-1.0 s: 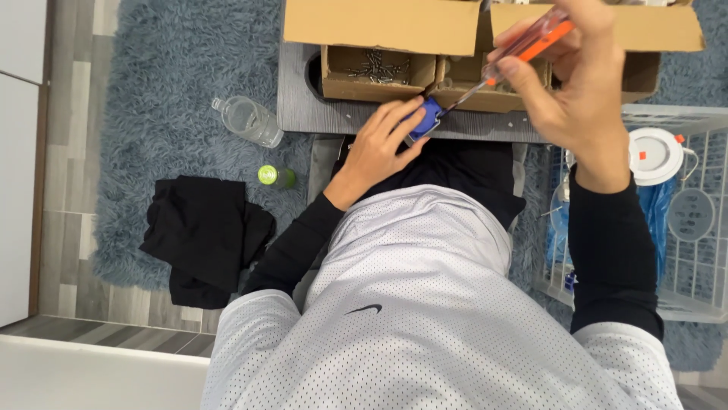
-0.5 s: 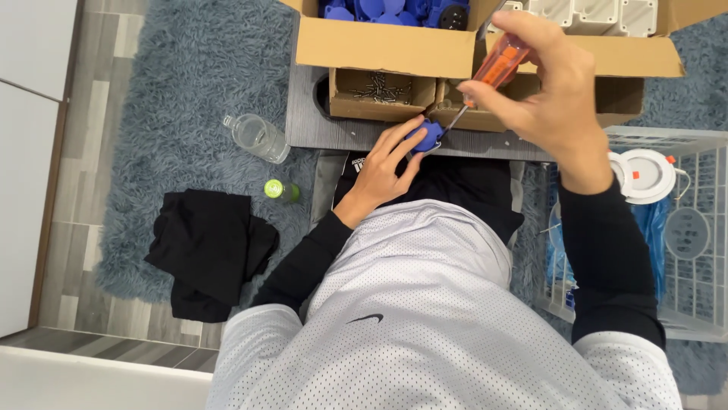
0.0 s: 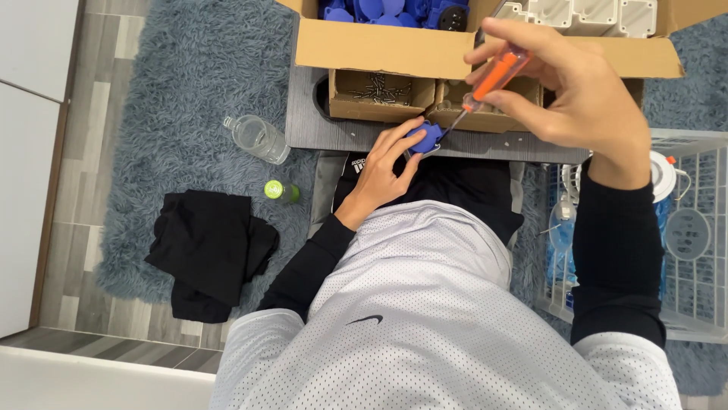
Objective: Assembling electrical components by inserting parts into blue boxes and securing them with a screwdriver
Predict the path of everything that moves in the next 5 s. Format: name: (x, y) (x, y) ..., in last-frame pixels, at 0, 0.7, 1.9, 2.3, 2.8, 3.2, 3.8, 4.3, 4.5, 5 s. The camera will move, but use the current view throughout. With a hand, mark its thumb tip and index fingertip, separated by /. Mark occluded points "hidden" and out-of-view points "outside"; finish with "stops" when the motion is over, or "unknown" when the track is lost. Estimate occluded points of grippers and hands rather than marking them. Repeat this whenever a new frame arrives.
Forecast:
orange-handled screwdriver: (482, 91) (480, 91) (478, 106) (478, 97) (479, 95) (474, 107) (470, 113) (479, 101) (514, 70) (455, 92)
left hand: (419, 153)/(425, 131) (420, 152)/(425, 131) (426, 156)/(425, 131) (427, 159)/(424, 134) (429, 159)/(423, 137) (430, 160)/(423, 137) (432, 162)/(423, 137) (433, 171)/(425, 136) (433, 171)/(427, 135) (430, 159)/(422, 132)
right hand: (488, 95)/(486, 27) (473, 101)/(478, 32) (494, 104)/(472, 41) (451, 94)/(478, 35) (454, 88)/(478, 44) (483, 112)/(466, 52) (478, 113)/(457, 72) (475, 96)/(493, 43) (528, 60)/(573, 18) (460, 95)/(478, 70)

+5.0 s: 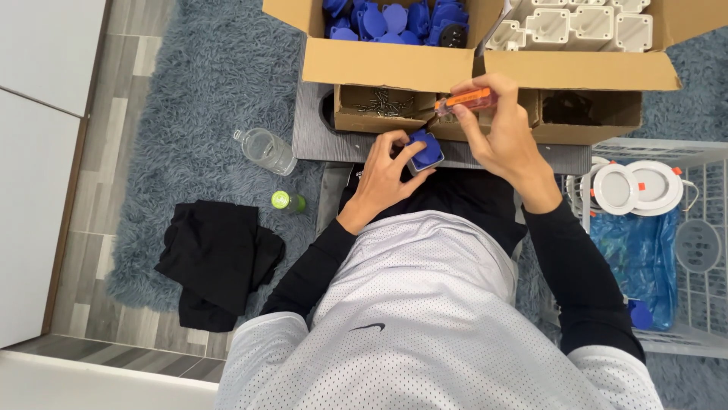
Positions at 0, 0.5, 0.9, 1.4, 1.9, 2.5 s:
orange-handled screwdriver: (453, 105) (493, 96) (501, 93) (512, 89) (460, 103) (465, 109)
left hand: (431, 169)/(423, 143) (408, 121)/(395, 98) (396, 105)/(398, 97) (404, 108)/(400, 94) (386, 110)/(392, 95) (387, 106)/(393, 93)
right hand: (458, 108)/(475, 83) (519, 94)/(548, 78) (543, 90)/(574, 77) (556, 85)/(588, 71) (470, 107)/(493, 88) (480, 108)/(503, 88)

